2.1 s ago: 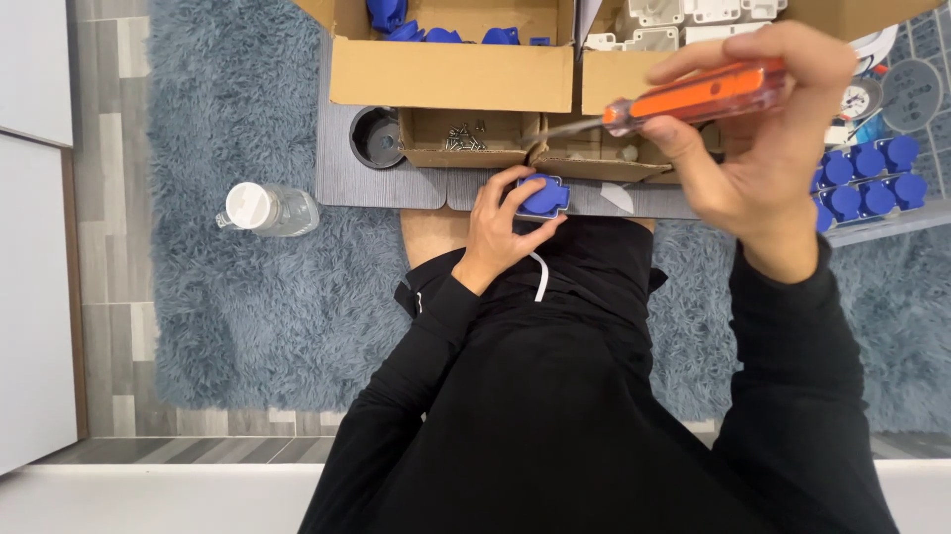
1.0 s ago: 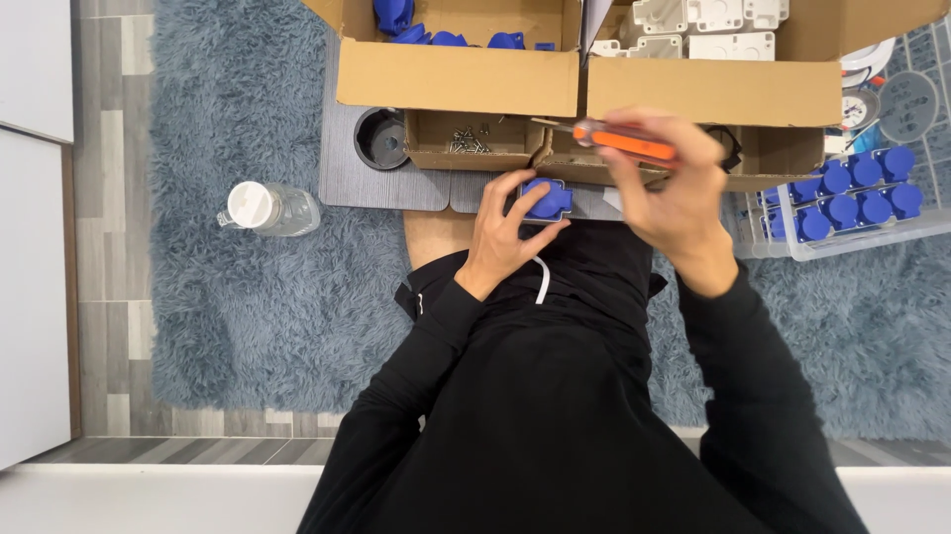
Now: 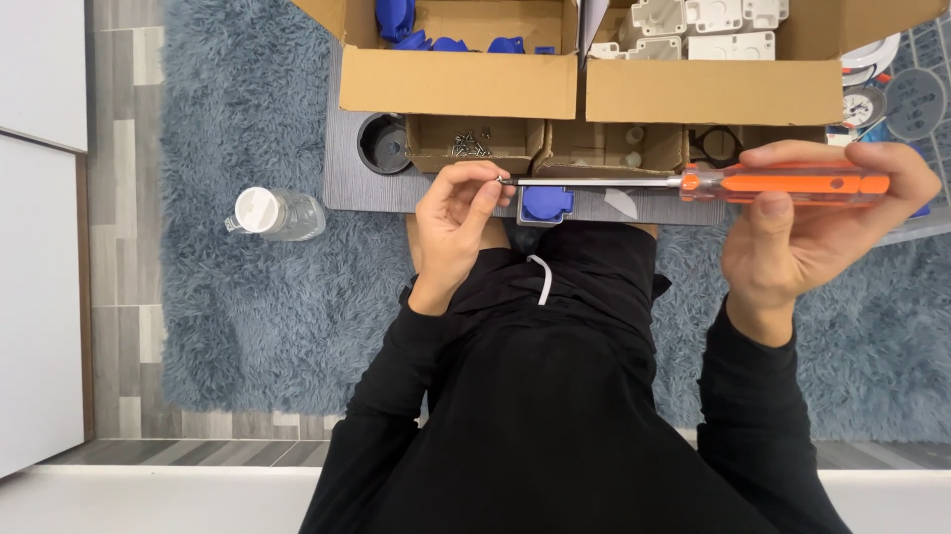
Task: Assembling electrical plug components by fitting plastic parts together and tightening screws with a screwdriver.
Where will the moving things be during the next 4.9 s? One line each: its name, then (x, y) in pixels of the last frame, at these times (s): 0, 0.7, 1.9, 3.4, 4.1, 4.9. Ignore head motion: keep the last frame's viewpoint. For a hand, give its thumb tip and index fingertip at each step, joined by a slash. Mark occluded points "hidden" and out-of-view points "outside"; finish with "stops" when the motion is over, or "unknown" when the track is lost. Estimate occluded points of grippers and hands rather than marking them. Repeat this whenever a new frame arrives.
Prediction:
orange-handled screwdriver: (728, 184) (734, 184) (655, 165) (640, 162) (631, 148) (639, 158)
small metal screw: (504, 181) (508, 187) (568, 212) hidden hidden hidden
left hand: (500, 192)/(493, 177) (497, 199)/(498, 184) (535, 230)/(547, 190) (551, 238)/(547, 192) stops
right hand: (769, 187)/(855, 157) (773, 184)/(866, 150) (642, 179)/(705, 110) (588, 163)/(653, 97) (603, 155)/(640, 86) (607, 171)/(634, 93)

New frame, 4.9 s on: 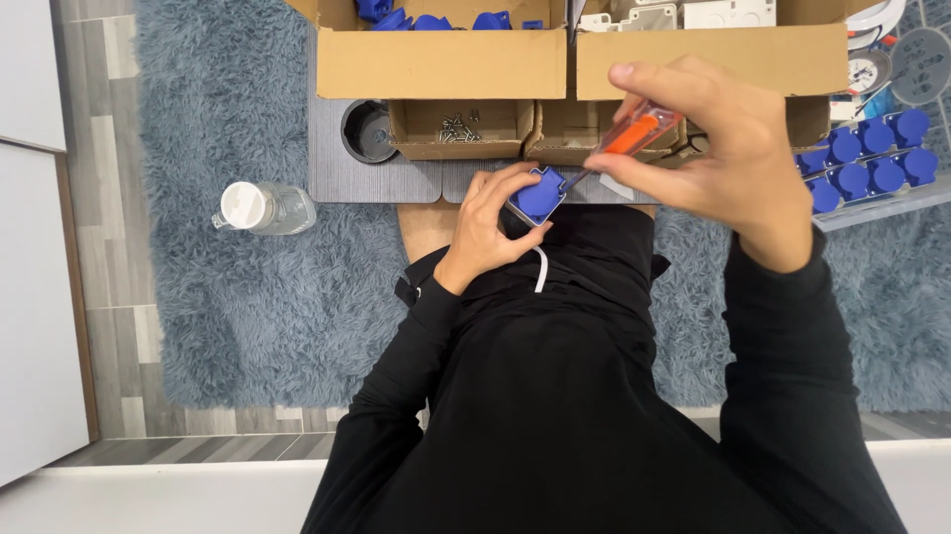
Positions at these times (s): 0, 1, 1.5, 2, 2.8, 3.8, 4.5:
orange-handled screwdriver: (627, 139) (617, 131) (614, 141) (623, 131) (618, 135) (618, 150) (612, 157)
right hand: (595, 154)/(619, 70) (591, 143)/(619, 68) (621, 165)/(602, 85) (583, 138)/(631, 74) (590, 152)/(613, 77) (586, 155)/(601, 97) (601, 183)/(618, 111)

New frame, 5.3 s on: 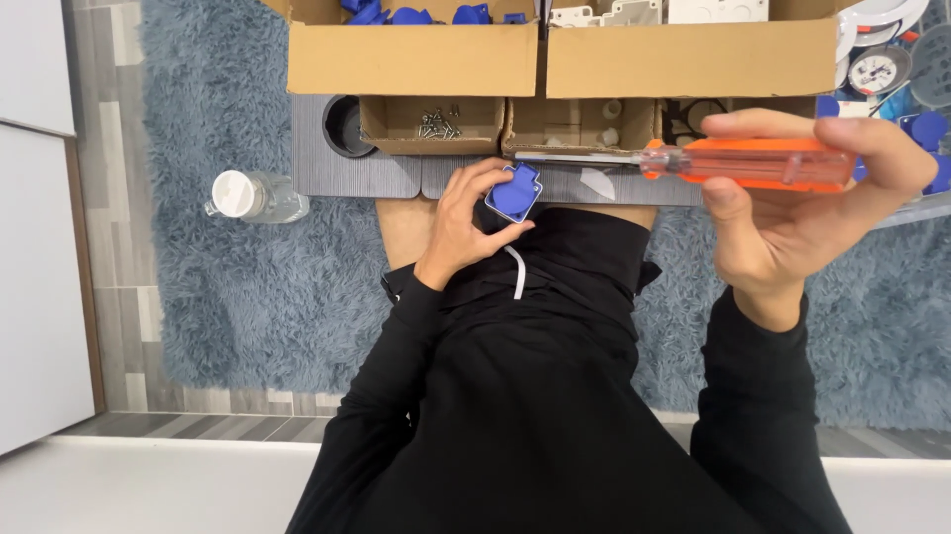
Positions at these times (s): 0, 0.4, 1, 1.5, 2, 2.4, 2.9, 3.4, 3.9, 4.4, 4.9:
orange-handled screwdriver: (710, 162) (667, 175) (614, 181) (627, 179) (565, 234) (477, 240) (369, 142) (410, 128) (371, 154) (353, 155) (352, 205)
blue-capped socket assembly: (513, 194) (512, 194) (510, 186) (504, 182) stops
left hand: (527, 224)/(508, 174) (525, 222)/(500, 166) (513, 213)/(490, 167) (525, 206)/(485, 161) (525, 248)/(514, 230) (471, 238)/(480, 231) (401, 138)/(316, 130) (437, 121)/(395, 117) (398, 147)/(327, 161) (378, 149)/(284, 155) (373, 199)/(233, 187)
right hand: (705, 164)/(827, 129) (699, 184)/(777, 165) (644, 191)/(709, 174) (653, 190)/(715, 176) (568, 253)/(617, 239) (526, 292)/(551, 245) (538, 251)/(546, 218) (537, 247)/(541, 218) (538, 244)/(540, 215) (539, 242)/(539, 217) (572, 216)/(558, 202)

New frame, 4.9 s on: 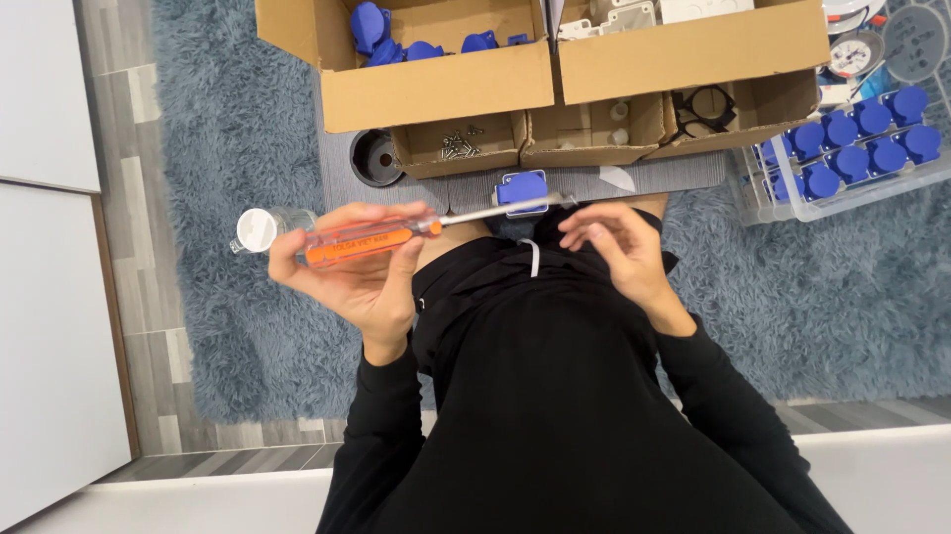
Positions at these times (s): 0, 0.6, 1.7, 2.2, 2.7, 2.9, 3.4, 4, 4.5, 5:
orange-handled screwdriver: (401, 234) (428, 231) (430, 233) (429, 243) (418, 236) (424, 235) (432, 230) (471, 223) (478, 224) (483, 225)
small metal screw: (569, 199) (585, 222) (581, 228) (559, 236) (525, 232) (515, 226) hidden hidden hidden hidden
left hand: (418, 227)/(298, 228) (436, 230)/(325, 207) (440, 232)/(333, 206) (446, 244)/(335, 214) (438, 239)/(336, 208) (445, 235)/(349, 207) (455, 232)/(378, 207) (497, 241)/(462, 200) (507, 252)/(487, 191) (504, 244)/(491, 188)
right hand: (595, 224)/(579, 213) (597, 228)/(586, 208) (584, 234)/(592, 228) (543, 250)/(549, 218) (533, 221)/(513, 184) (513, 228)/(514, 183) (498, 221)/(516, 180) (501, 220)/(520, 186) stops

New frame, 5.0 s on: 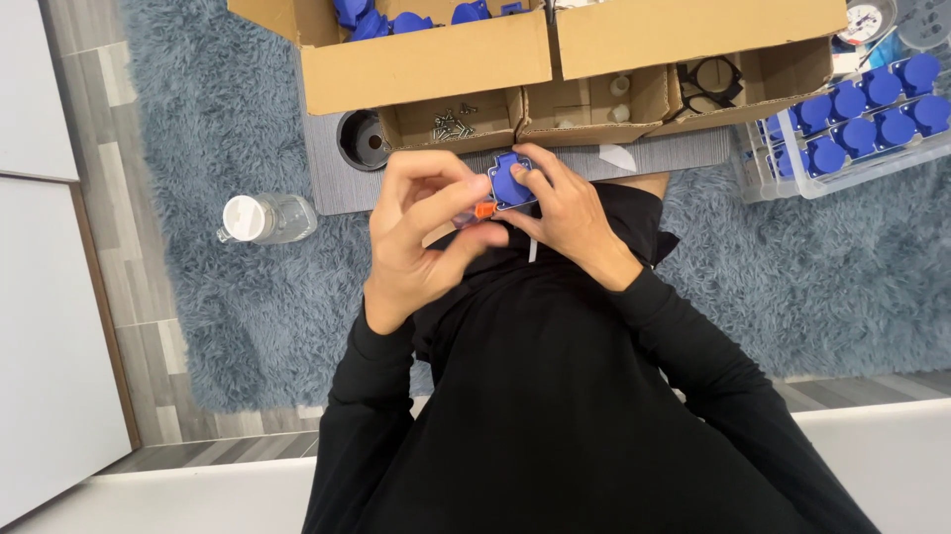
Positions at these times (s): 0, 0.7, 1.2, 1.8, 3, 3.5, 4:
left hand: (500, 232)/(486, 172) (461, 213)/(493, 177) (466, 218)/(485, 174) (487, 231)/(497, 189) (480, 219)/(483, 175) (470, 212)/(491, 177) (477, 215)/(486, 167)

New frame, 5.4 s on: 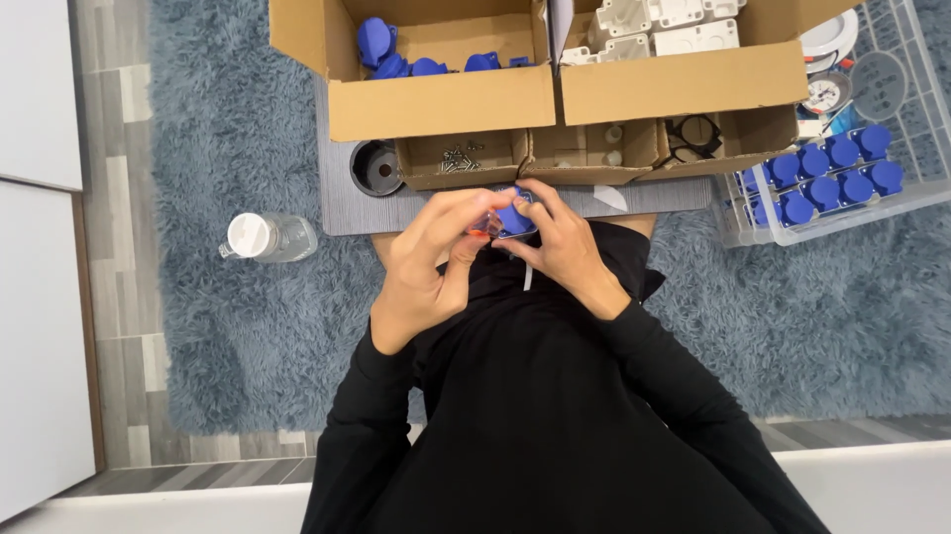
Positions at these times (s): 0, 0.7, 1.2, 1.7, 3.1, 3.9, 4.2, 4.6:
orange-handled screwdriver: (483, 227) (483, 218) (488, 223) (484, 214) (420, 156) (416, 164) (386, 186) (371, 233)
small metal screw: hidden hidden hidden hidden hidden hidden (449, 150) (513, 196)
left hand: (489, 234)/(492, 191) (496, 232)/(487, 190) (492, 235)/(499, 197) (498, 226)/(486, 173) (433, 155)/(386, 132) (430, 160)/(383, 141) (400, 185)/(329, 186) (387, 229)/(256, 231)
right hand: (495, 237)/(519, 206) (496, 234)/(520, 205) (494, 239)/(520, 210) (496, 238)/(517, 207) (490, 225)/(523, 201) (492, 226)/(522, 202) (501, 226)/(521, 197) (533, 222)/(538, 196)

